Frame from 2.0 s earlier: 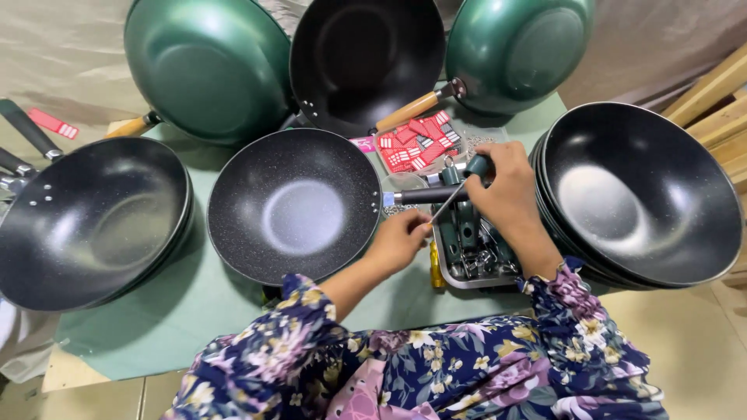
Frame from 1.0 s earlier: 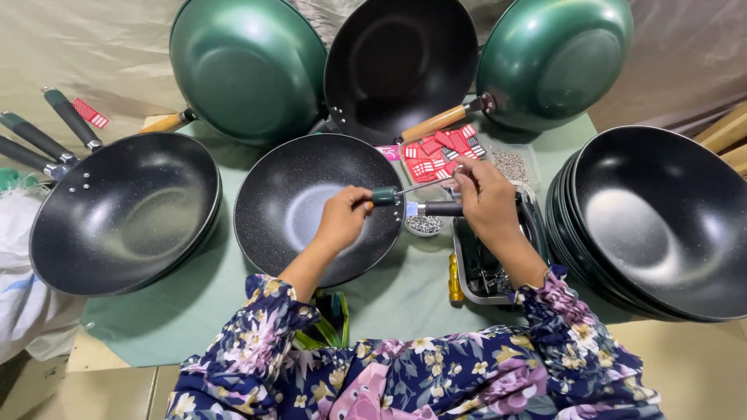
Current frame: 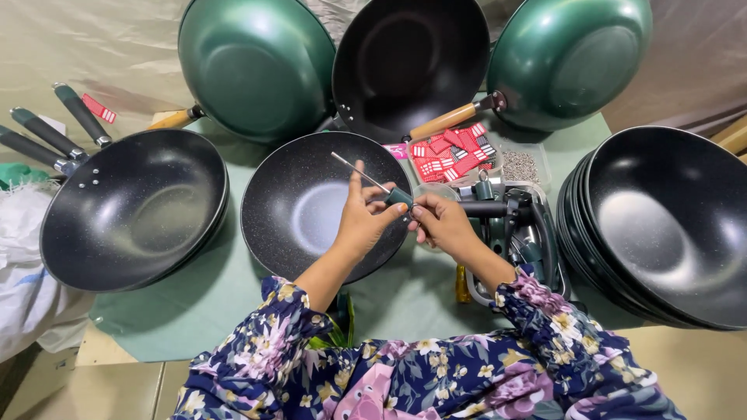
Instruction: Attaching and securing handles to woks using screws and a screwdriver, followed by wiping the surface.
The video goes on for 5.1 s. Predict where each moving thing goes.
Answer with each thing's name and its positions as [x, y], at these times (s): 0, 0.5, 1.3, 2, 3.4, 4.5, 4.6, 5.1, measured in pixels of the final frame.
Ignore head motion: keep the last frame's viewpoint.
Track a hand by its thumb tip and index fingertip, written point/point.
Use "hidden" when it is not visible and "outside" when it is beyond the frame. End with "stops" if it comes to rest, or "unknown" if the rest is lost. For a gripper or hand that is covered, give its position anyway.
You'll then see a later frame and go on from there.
dark green handle end cap: [398, 199] [329, 164] [336, 180] [373, 217] [330, 171] [380, 216] [380, 215] [358, 201]
long metal screw rod with hanging ring: [369, 178] [377, 188] [392, 175] [395, 170] [368, 162] [411, 174] [411, 175] [396, 167]
left hand: [406, 207]/[357, 167] [332, 167]/[309, 142] [347, 183]/[350, 162] [374, 206]/[380, 199] [334, 168]/[342, 137] [383, 207]/[388, 195] [382, 207]/[387, 195] [360, 193]/[360, 180]
right hand: [415, 210]/[408, 209] [422, 209]/[414, 209] [442, 192]/[434, 190] [408, 132]/[411, 135] [398, 196]/[391, 196] [434, 150]/[434, 148] [435, 150]/[434, 148] [433, 156]/[435, 158]

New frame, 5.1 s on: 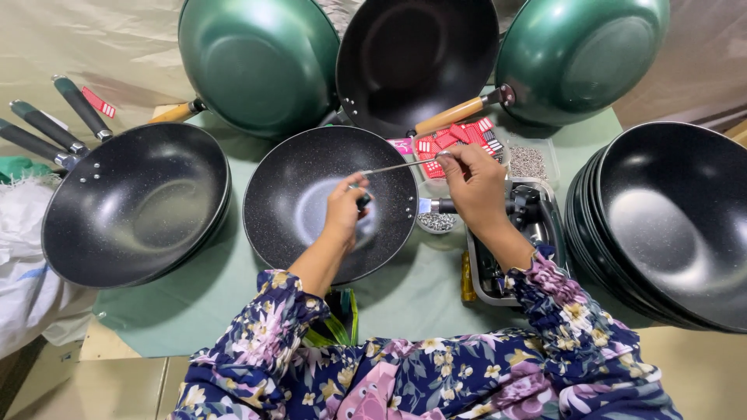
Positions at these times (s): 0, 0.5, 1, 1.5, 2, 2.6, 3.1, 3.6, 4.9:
dark green handle end cap: [362, 199] [334, 169] [333, 170] [332, 172] [316, 176] [371, 213] [336, 190] [322, 166] [318, 156]
long metal screw rod with hanging ring: [402, 166] [381, 161] [384, 167] [379, 169] [378, 162] [409, 176] [386, 172] [379, 165] [367, 169]
left hand: [363, 191]/[364, 177] [337, 168]/[345, 138] [344, 169]/[361, 147] [340, 157]/[348, 151] [333, 175]/[332, 161] [376, 204]/[378, 198] [340, 178]/[342, 174] [339, 147]/[339, 148] [308, 147]/[305, 133]
right hand: [440, 155]/[441, 156] [417, 189]/[413, 183] [408, 194]/[403, 188] [408, 196]/[402, 190] [433, 168]/[433, 163] [441, 155]/[439, 146] [440, 173]/[434, 171] [419, 191]/[413, 186] [417, 190]/[410, 192]

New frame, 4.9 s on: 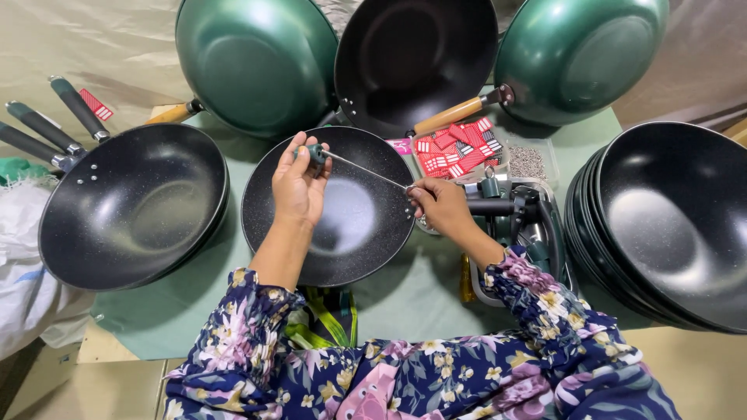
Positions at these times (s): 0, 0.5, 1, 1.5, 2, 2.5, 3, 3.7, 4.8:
dark green handle end cap: [315, 157] [345, 160] [408, 177] [510, 167] [624, 166] [627, 161] [537, 174] [518, 182] [513, 183]
long metal screw rod with hanging ring: [365, 170] [364, 172] [380, 168] [471, 179] [573, 182] [571, 176] [552, 174] [537, 179] [532, 178]
left hand: [305, 149]/[302, 135] [361, 166]/[325, 137] [336, 156]/[340, 144] [429, 194]/[430, 187] [435, 214]/[439, 200] [439, 203]/[437, 186] stops
right hand: [416, 192]/[408, 193] [410, 193]/[402, 194] [429, 178]/[423, 178] [512, 160]/[537, 149] [616, 165]/[651, 145] [624, 161]/[666, 142] [536, 172]/[558, 159] [517, 180]/[539, 166] [540, 174]/[532, 169]

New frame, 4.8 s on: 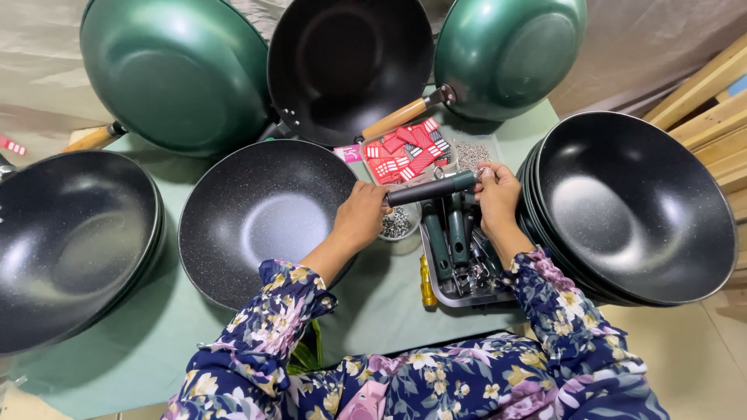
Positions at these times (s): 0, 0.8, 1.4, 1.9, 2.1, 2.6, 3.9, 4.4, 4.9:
right hand: [488, 170]/[480, 166] [486, 172]/[478, 167] [486, 170]/[478, 166] [487, 172]/[478, 168] [486, 173]/[476, 169] [485, 172]/[480, 167] [465, 179]/[482, 164] [464, 176]/[475, 169] [456, 184]/[467, 174]

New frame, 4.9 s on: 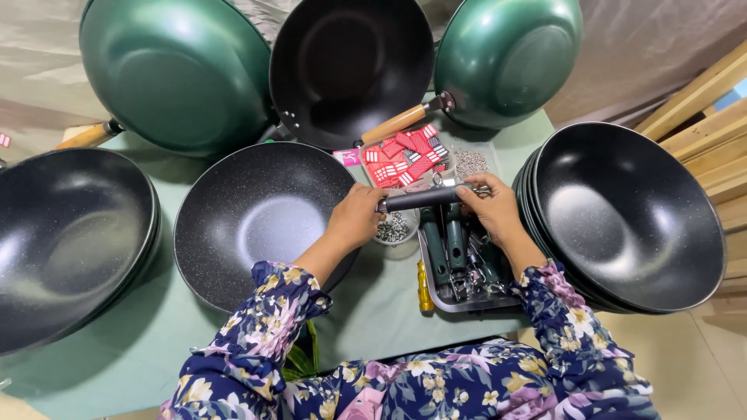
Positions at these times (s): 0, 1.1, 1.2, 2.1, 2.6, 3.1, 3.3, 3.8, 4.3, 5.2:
right hand: [455, 188]/[465, 179] [459, 208]/[459, 180] [456, 206]/[458, 181] [460, 210]/[458, 179] [456, 211]/[456, 176] [457, 200]/[457, 180] [460, 209]/[460, 178] [453, 207]/[457, 170] [448, 199]/[451, 176] [455, 203]/[457, 180]

